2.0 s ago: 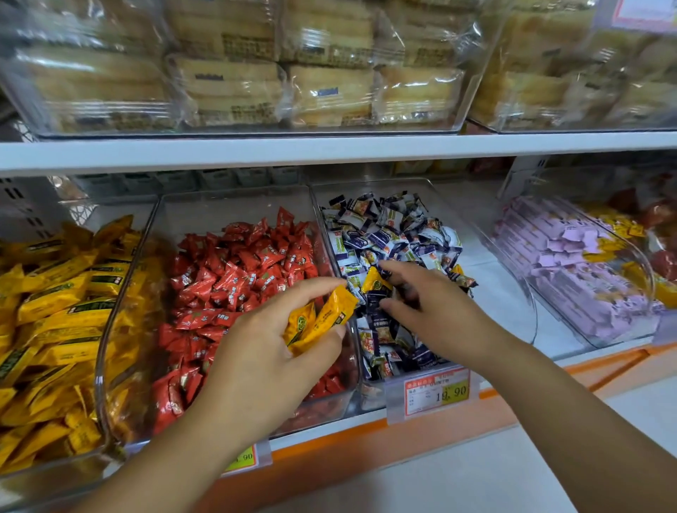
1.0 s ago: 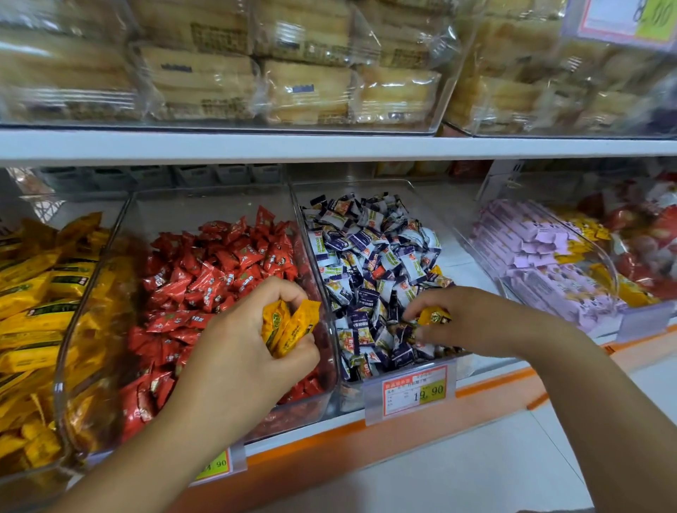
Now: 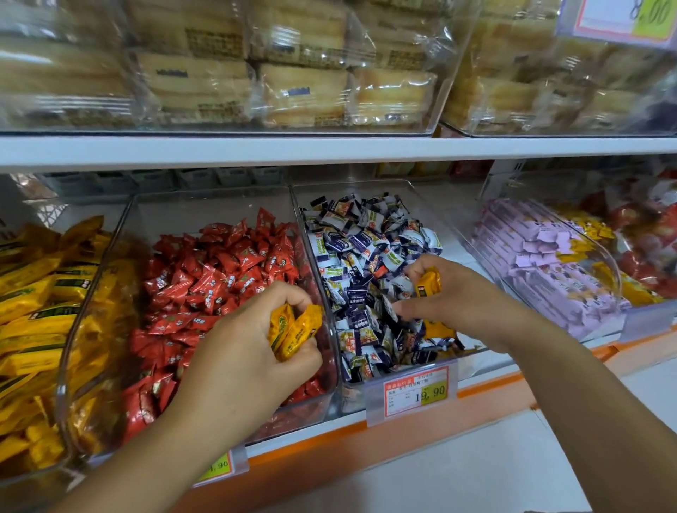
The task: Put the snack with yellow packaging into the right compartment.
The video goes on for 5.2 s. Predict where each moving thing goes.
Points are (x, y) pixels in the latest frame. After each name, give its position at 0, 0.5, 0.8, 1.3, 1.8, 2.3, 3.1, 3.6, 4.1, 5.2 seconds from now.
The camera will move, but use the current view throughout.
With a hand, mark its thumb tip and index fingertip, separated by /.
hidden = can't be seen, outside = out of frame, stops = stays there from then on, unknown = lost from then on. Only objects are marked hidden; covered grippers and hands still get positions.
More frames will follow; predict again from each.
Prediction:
bunch of yellow snack packets: (294, 330) (103, 325) outside hidden hidden hidden hidden hidden hidden hidden
yellow snack packet: (427, 285) (273, 265) outside hidden hidden hidden hidden hidden hidden hidden
left hand: (319, 345)/(313, 323) (149, 327)/(132, 291) outside outside outside (316, 345)/(311, 257) (349, 363)/(308, 255) stops
right hand: (389, 303)/(411, 287) (219, 274)/(239, 277) outside outside outside (422, 281)/(398, 278) (378, 307)/(378, 250) (385, 334)/(384, 266) (381, 264)/(385, 229) (411, 292)/(394, 269)

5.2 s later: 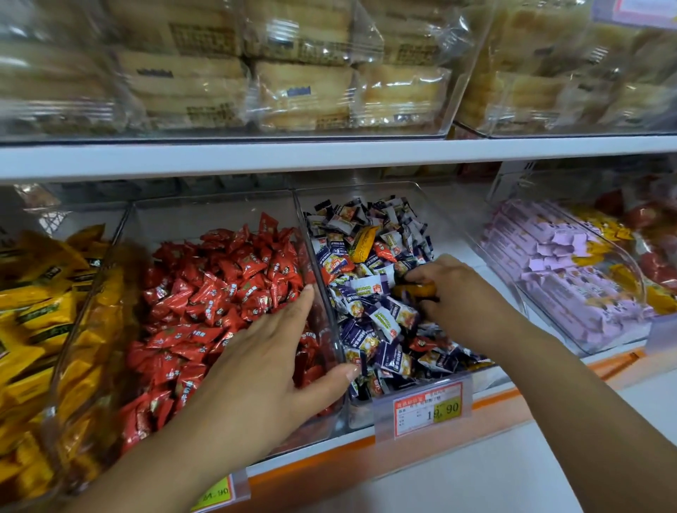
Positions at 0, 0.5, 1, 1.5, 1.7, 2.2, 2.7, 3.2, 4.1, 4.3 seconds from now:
handful of yellow snack packets: (420, 290) (392, 243) (376, 246) (390, 269) (352, 294) (265, 302) (272, 320) (271, 344) (290, 359) (292, 360)
red wrapped candy: hidden hidden hidden hidden hidden hidden (386, 261) (396, 232) hidden hidden
left hand: (355, 384)/(314, 269) (355, 379)/(312, 270) (352, 377)/(312, 267) (349, 347)/(326, 264) (361, 328)/(346, 291) (309, 306)/(293, 295) (299, 318)/(295, 297) (290, 336)/(307, 325) (322, 365)/(317, 350) (323, 367)/(322, 354)
right hand: (420, 300)/(402, 275) (395, 240)/(382, 210) (356, 249)/(359, 246) (381, 275)/(377, 249) (345, 308)/(331, 281) (344, 279)/(339, 269) (388, 245)/(372, 236) (401, 230)/(392, 223) (337, 225)/(316, 201) (394, 307)/(384, 310)

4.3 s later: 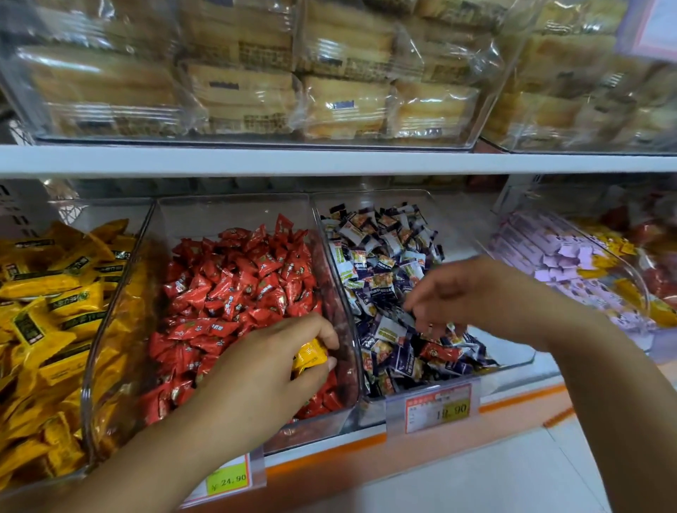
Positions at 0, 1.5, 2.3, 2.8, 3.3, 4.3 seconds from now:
handful of yellow snack packets: (310, 355) (319, 361) (312, 334) (308, 337) (316, 356) (326, 359)
yellow snack packet: hidden (433, 276) (359, 317) (325, 333) hidden hidden
left hand: (340, 364)/(339, 350) (346, 371)/(347, 346) (364, 373)/(350, 312) (341, 339)/(357, 319) (353, 352)/(351, 356) (383, 374)/(344, 358)
right hand: (409, 309)/(399, 311) (435, 293)/(419, 277) (361, 311)/(359, 283) (442, 259)/(439, 224) (412, 366)/(404, 294) (369, 369)/(353, 323)

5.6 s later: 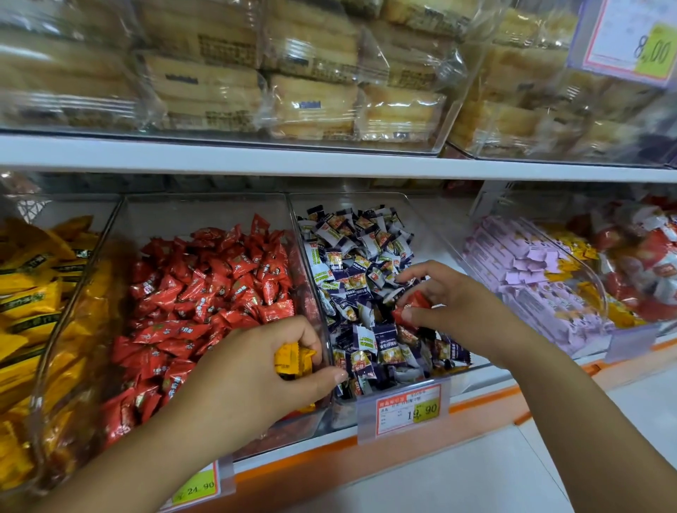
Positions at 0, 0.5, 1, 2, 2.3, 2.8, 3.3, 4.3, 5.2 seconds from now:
red wrapped candy: (413, 309) (312, 251) hidden hidden hidden hidden hidden hidden hidden
red wrapped candy: hidden hidden hidden hidden hidden (335, 314) (346, 264) hidden hidden
right hand: (399, 312)/(396, 284) (317, 248)/(314, 222) (339, 329)/(332, 294) (370, 307)/(360, 284) (324, 331)/(312, 312) (347, 309)/(342, 312) (352, 259)/(347, 257) (324, 370)/(312, 298) (372, 272)/(358, 262)

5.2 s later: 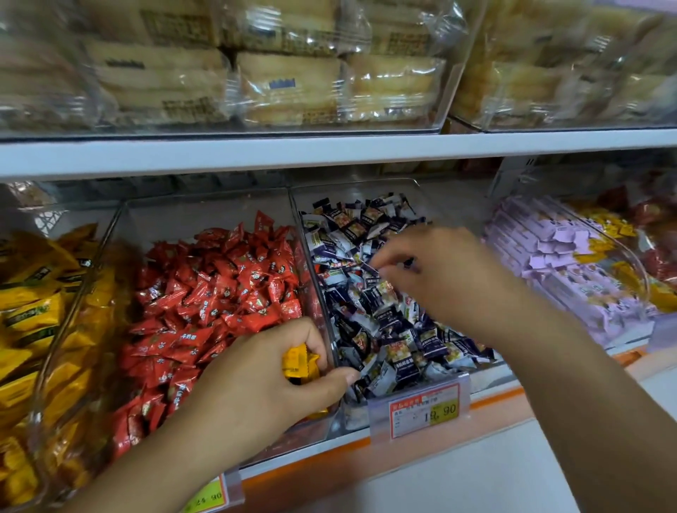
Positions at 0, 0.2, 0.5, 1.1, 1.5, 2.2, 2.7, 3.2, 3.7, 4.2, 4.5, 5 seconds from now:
red wrapped candy: hidden hidden (325, 281) (349, 294) (393, 273) (374, 246) hidden hidden hidden hidden hidden hidden
red wrapped candy: hidden hidden hidden hidden (334, 249) (334, 249) (334, 249) (360, 265) (223, 206) hidden hidden hidden
right hand: (379, 266)/(364, 255) (328, 319)/(311, 260) (340, 309)/(327, 275) (343, 313)/(340, 297) (374, 284)/(379, 284) (363, 244)/(344, 232) (337, 265)/(327, 230) (351, 274)/(334, 262) (320, 228)/(304, 207) (334, 288)/(337, 287) (301, 266)/(294, 227) (308, 288)/(302, 237)

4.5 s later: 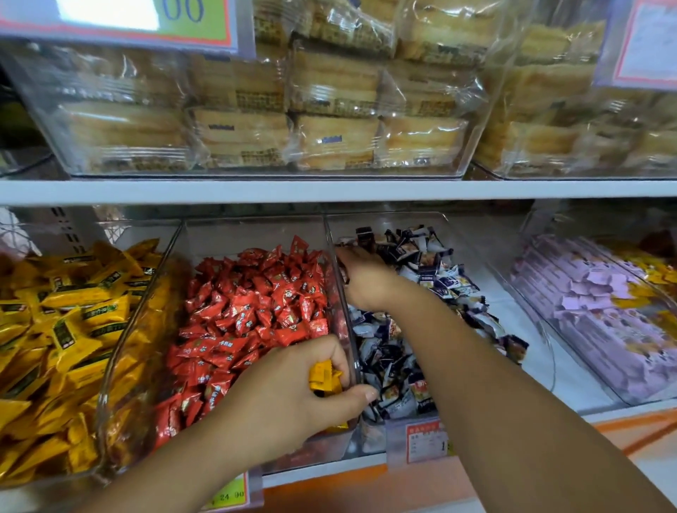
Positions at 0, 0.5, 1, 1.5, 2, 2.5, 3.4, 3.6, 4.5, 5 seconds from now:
handful of yellow snack packets: (325, 378) (326, 377) (326, 378) (326, 380) (322, 377) (311, 359) (312, 364) (311, 364) (303, 373) (292, 380)
yellow snack packet: hidden hidden (349, 279) (434, 322) (409, 341) (390, 334) (346, 349) (346, 349) (338, 358) (331, 366)
few red wrapped candies: hidden hidden hidden hidden hidden hidden (474, 307) (443, 302) (396, 301) hidden
left hand: (381, 391)/(344, 383) (380, 392)/(343, 382) (379, 394)/(344, 383) (377, 399)/(345, 385) (377, 398)/(344, 384) (372, 369)/(336, 361) (367, 379)/(340, 369) (367, 378)/(337, 370) (357, 388)/(328, 378) (346, 400)/(319, 384)
right hand: (330, 288)/(326, 252) (335, 310)/(333, 261) (346, 306)/(336, 268) (407, 348)/(411, 286) (401, 348)/(408, 305) (396, 329)/(397, 309) (446, 309)/(448, 302) (424, 296)/(401, 276) (383, 303)/(378, 296) (364, 286)/(349, 275)

